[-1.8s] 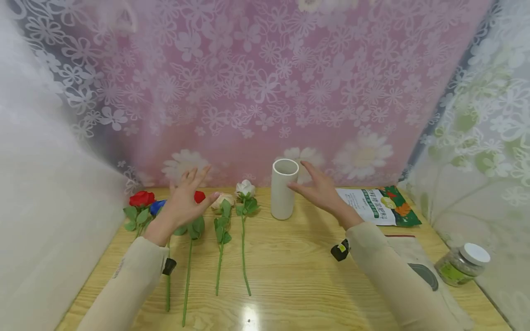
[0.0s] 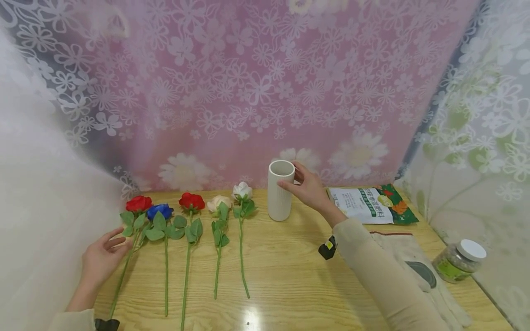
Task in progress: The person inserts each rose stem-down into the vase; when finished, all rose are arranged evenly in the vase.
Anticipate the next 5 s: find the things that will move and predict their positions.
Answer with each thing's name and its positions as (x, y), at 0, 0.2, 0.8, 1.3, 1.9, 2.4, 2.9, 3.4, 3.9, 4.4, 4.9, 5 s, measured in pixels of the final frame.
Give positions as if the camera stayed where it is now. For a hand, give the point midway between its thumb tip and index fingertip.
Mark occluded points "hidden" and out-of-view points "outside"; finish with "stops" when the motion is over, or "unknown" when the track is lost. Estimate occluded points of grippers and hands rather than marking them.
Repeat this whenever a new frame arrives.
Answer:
red rose: (136, 230) (136, 230) (137, 230) (133, 226) (133, 210) (133, 193) (145, 166) (159, 146) (179, 126) (204, 121) (223, 127) (226, 129)
left hand: (135, 235) (135, 239) (136, 244) (139, 239) (143, 222) (152, 202) (171, 177) (186, 155) (206, 135) (228, 130) (249, 140) (252, 141)

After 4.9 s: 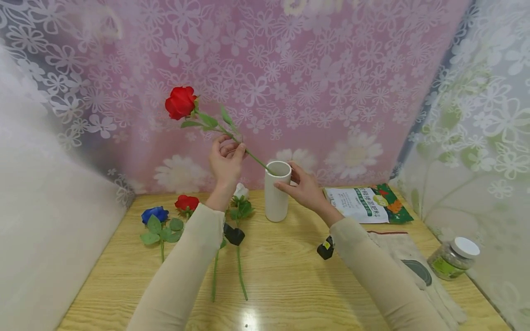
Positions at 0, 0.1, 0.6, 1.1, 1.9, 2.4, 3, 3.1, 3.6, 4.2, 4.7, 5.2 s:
red rose: (219, 128) (222, 130) (243, 137) (264, 145) (261, 158) stops
blue rose: (161, 237) (161, 237) (161, 237) (161, 237) (161, 237) (161, 237) (161, 237) (161, 237) (161, 237) (148, 240) (147, 237) (145, 223)
left hand: (245, 141) (248, 142) (264, 149) (279, 159) (258, 174) (205, 190) (163, 223) (162, 227) (164, 240) (161, 241) (159, 239) (156, 223)

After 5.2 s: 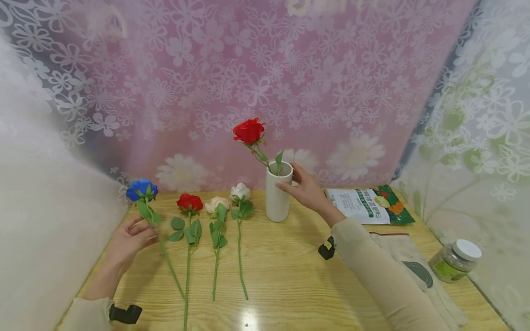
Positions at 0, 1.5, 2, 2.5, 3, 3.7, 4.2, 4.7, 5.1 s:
blue rose: (152, 222) (174, 144) (183, 135) (192, 130) (205, 131) (246, 145) (263, 153) (268, 158) (263, 160)
left hand: (158, 221) (196, 149) (204, 137) (214, 132) (226, 134) (262, 151) (275, 162) (277, 167) (270, 166)

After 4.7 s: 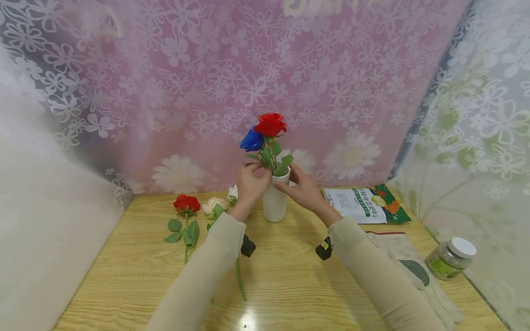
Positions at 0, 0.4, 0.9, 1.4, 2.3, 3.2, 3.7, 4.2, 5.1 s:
red rose: (186, 236) (186, 236) (186, 236) (186, 236) (186, 236) (187, 237) (185, 232) (178, 210) (184, 161)
left hand: (274, 167) (268, 166) (235, 177) (205, 199) (185, 232) (189, 239) (188, 231) (188, 214) (206, 172)

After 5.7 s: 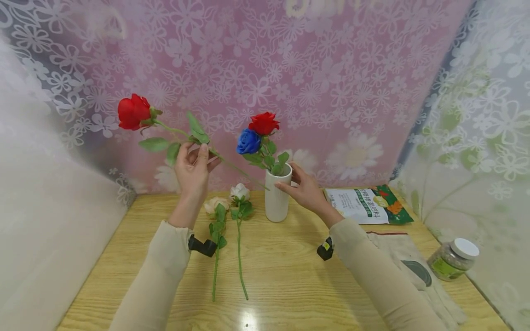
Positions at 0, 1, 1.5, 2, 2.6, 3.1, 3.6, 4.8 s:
red rose: (189, 138) (216, 132) (240, 137) (250, 140) (258, 146) stops
left hand: (211, 141) (238, 141) (260, 150) (268, 154) (272, 163) (264, 173) (238, 183) (222, 235)

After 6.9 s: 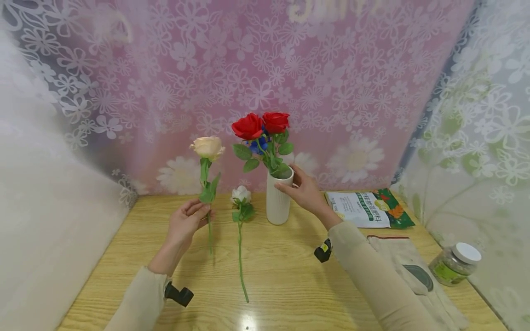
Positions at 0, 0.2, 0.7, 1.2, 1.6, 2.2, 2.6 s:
cream rose: (207, 190) (204, 186) (211, 164) (214, 141) (224, 134) (255, 144) (256, 144)
left hand: (213, 202) (216, 197) (229, 173) (234, 150) (243, 145) (268, 153) (267, 152)

